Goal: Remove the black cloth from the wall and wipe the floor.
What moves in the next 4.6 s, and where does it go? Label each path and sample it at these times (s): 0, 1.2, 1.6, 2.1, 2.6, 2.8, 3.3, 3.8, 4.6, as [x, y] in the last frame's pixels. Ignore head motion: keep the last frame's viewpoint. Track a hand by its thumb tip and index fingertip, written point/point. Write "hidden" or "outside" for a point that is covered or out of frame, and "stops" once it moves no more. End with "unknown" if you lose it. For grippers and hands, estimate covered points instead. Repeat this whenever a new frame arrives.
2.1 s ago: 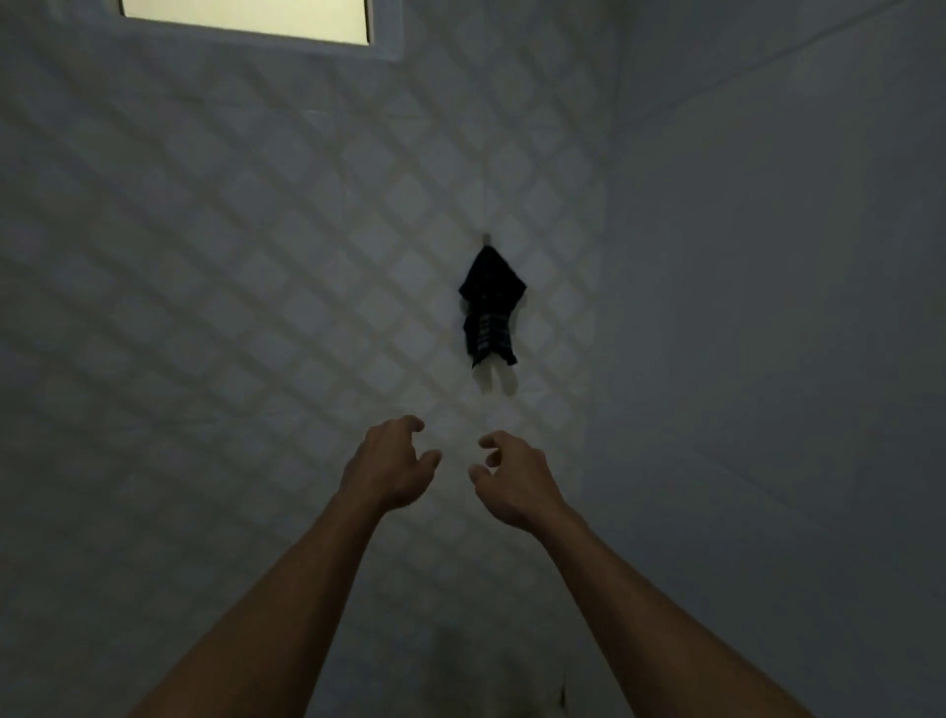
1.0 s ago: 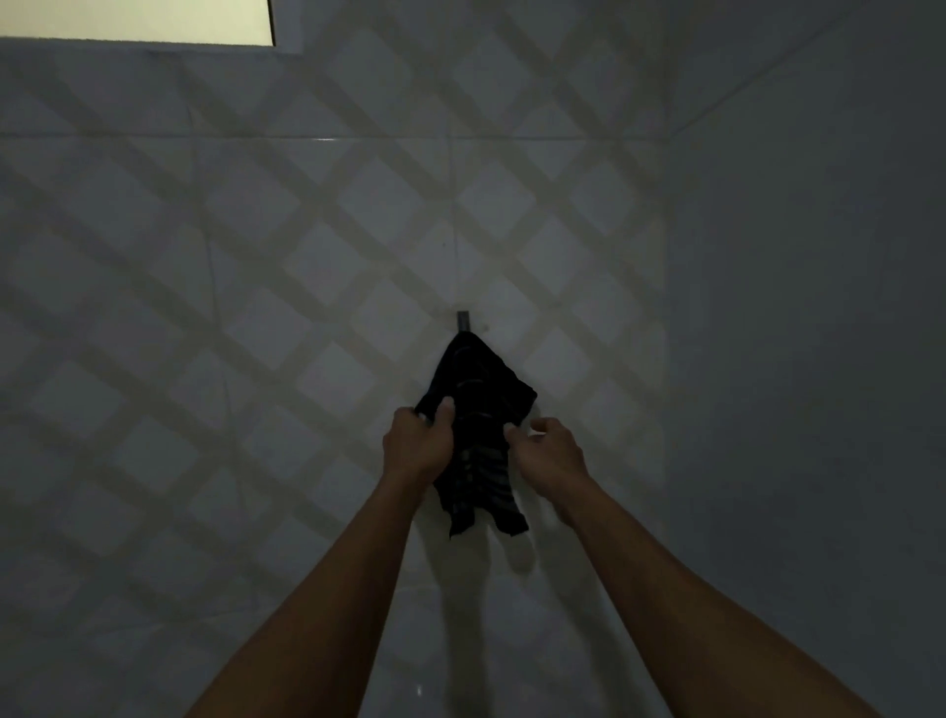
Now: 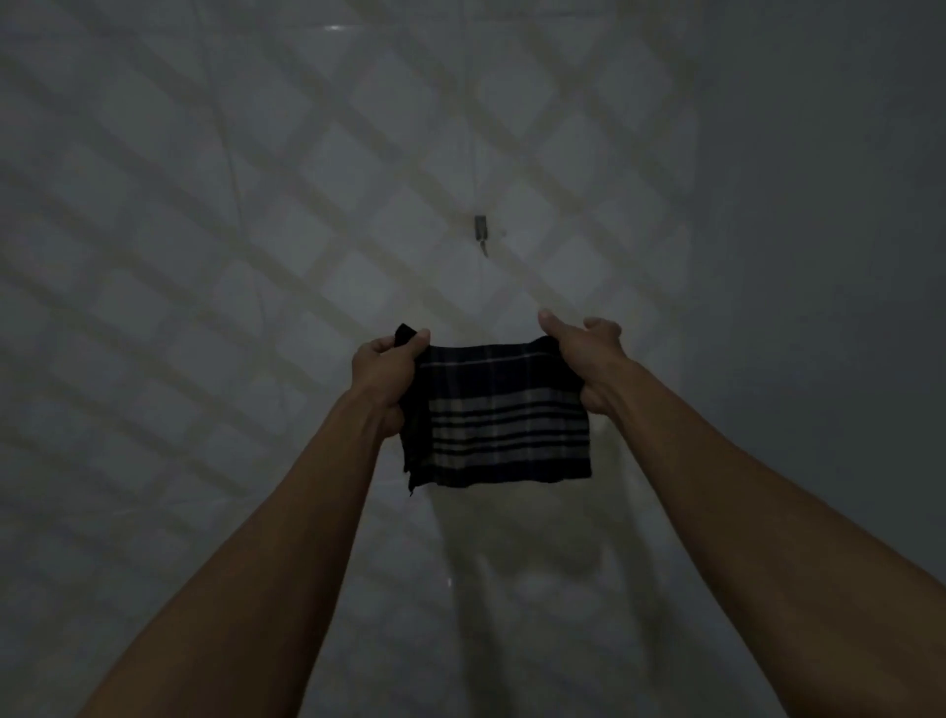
black striped cloth: [495, 412] outside outside outside outside outside outside outside outside
left hand: [432, 333]/[413, 346] [469, 687]/[465, 708] outside outside outside outside outside outside outside
right hand: [530, 311]/[571, 322] [550, 677]/[564, 679] outside outside outside outside outside outside outside

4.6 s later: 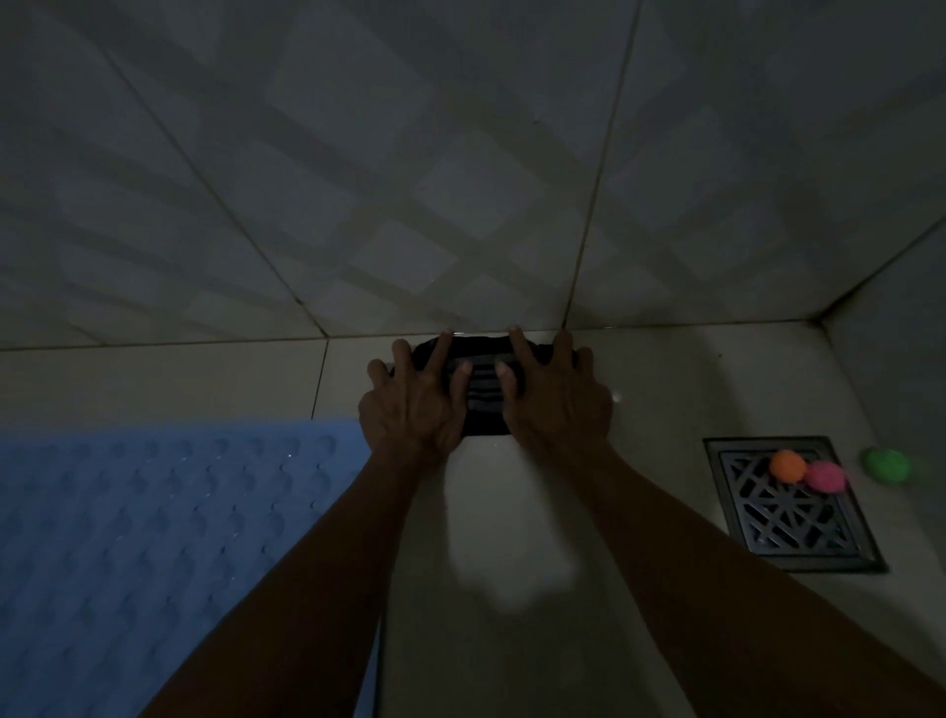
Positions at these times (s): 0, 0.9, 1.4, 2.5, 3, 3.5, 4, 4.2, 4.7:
black striped cloth: [483, 383] [484, 447] [478, 557] outside outside outside hidden hidden hidden
left hand: [463, 362]/[439, 326] [468, 433]/[433, 381] [461, 542]/[424, 478] outside outside outside unknown
right hand: [506, 362]/[521, 323] [505, 433]/[524, 384] [498, 552]/[523, 486] outside outside outside unknown

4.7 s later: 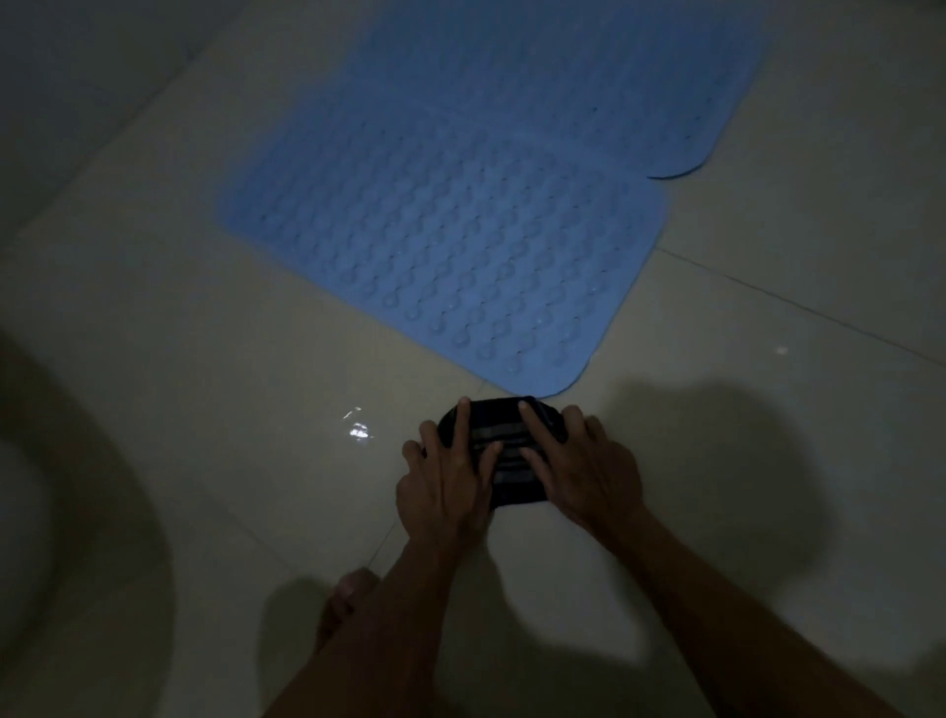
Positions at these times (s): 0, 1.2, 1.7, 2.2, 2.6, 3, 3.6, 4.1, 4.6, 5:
black striped cloth: [506, 449] [312, 331] [254, 284] [224, 256] [192, 216] [204, 164] [251, 115] [277, 82] [313, 49] [343, 21]
left hand: [494, 444]/[457, 404] [296, 322]/[259, 307] [233, 280]/[195, 277] [204, 249]/[162, 244] [174, 206]/[143, 197] [192, 151]/[170, 131] [245, 99]/[236, 78] [272, 66]/[265, 43] [307, 33]/[299, 6] [340, 4]/outside
right hand: [530, 453]/[535, 410] [332, 319]/[335, 299] [265, 269]/[265, 255] [247, 259]/[235, 232] [204, 200]/[203, 183] [215, 152]/[225, 133] [261, 101]/[278, 85] [291, 69]/[310, 55] [330, 52]/[346, 31] [359, 20]/[378, 9]

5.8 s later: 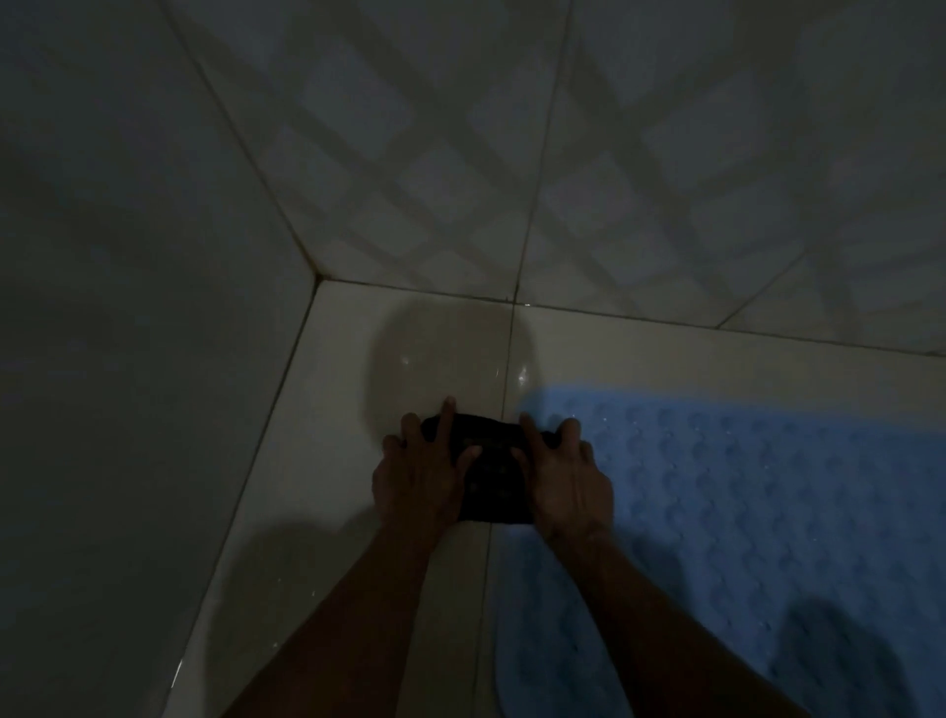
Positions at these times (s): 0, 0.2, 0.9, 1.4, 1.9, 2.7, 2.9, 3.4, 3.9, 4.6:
black striped cloth: [492, 468] [498, 449] [531, 374] [606, 353] [679, 364] [785, 378] [808, 380] [834, 381] [847, 383] outside
left hand: [475, 441]/[445, 393] [483, 421]/[451, 375] [515, 350]/[479, 309] [593, 329]/[559, 302] [665, 342]/[627, 311] [783, 359]/[732, 327] [806, 361]/[756, 327] [828, 364]/[770, 334] [837, 365]/[775, 349] outside/[932, 358]
right hand: [515, 451]/[529, 412] [521, 432]/[533, 394] [552, 353]/[560, 323] [633, 336]/[634, 319] [708, 347]/[718, 325] [815, 361]/[820, 361] [845, 358]/[839, 357] [869, 363]/[872, 355] [885, 364]/[889, 365] outside

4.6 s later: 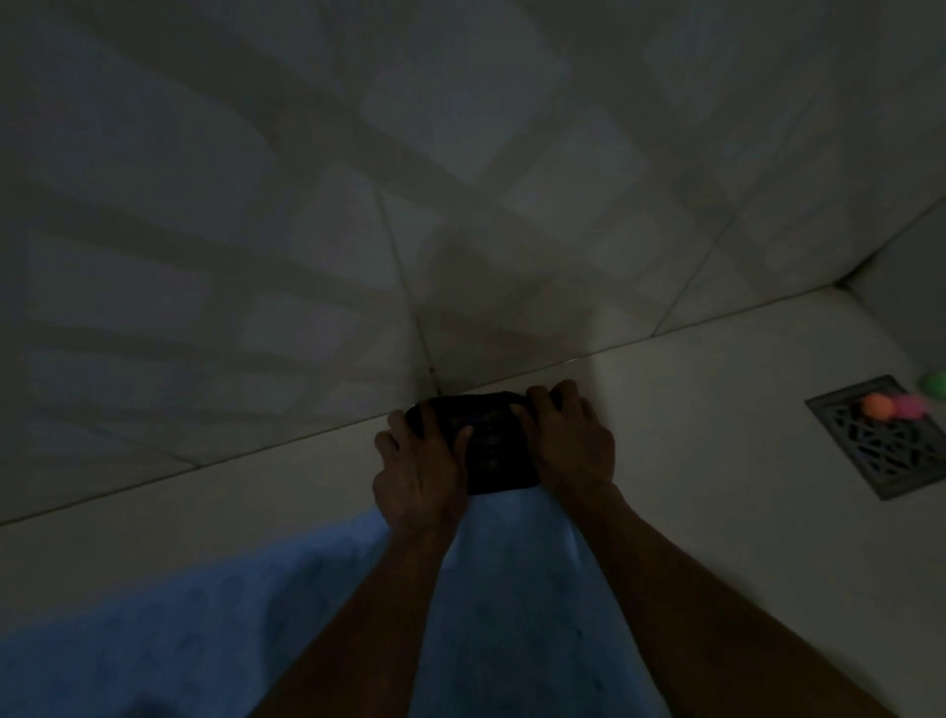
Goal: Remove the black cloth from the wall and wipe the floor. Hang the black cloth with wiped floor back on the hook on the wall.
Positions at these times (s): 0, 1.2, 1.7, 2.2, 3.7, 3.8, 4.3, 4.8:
black striped cloth: [492, 441] [676, 451] [716, 525] [721, 564] [716, 496] [701, 449] [936, 174] hidden
left hand: [464, 424]/[423, 409] [655, 435]/[602, 412] [696, 501]/[635, 476] [692, 532]/[636, 513] [638, 417]/[640, 425] [611, 393]/[626, 401] [716, 203]/[749, 191] unknown
right hand: [516, 407]/[530, 399] [715, 422]/[725, 419] [768, 502]/[767, 498] [772, 548]/[774, 536] [795, 453]/[778, 458] [792, 408]/[756, 416] outside unknown

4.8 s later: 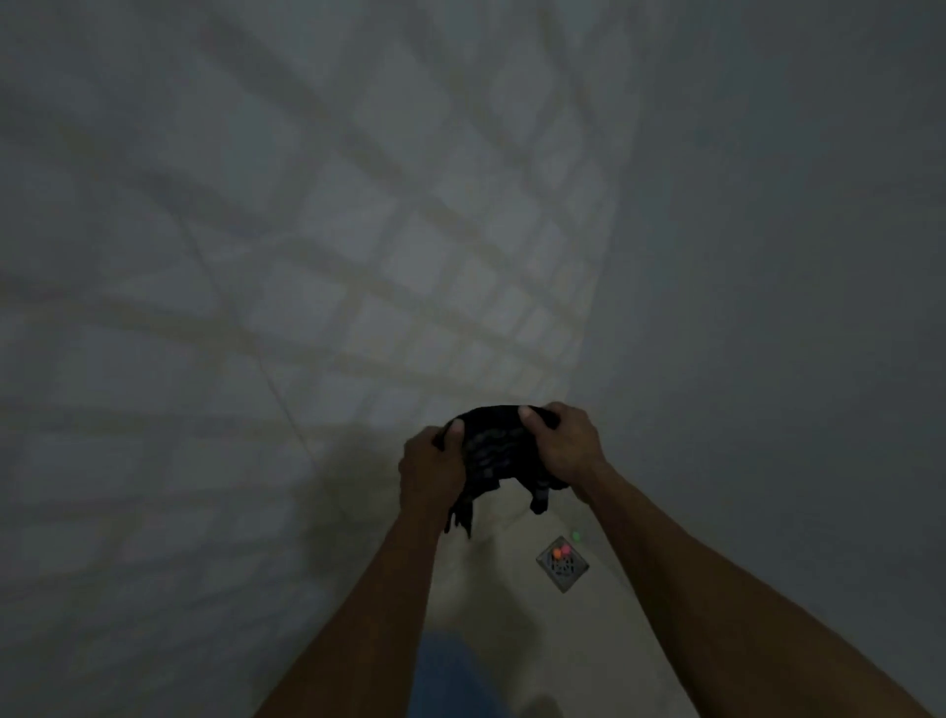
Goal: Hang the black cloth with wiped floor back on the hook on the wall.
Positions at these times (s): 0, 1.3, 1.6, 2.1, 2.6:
black striped cloth: [497, 449] outside outside outside outside
left hand: [456, 420]/[449, 458] outside outside outside outside
right hand: [523, 407]/[527, 425] outside outside outside outside

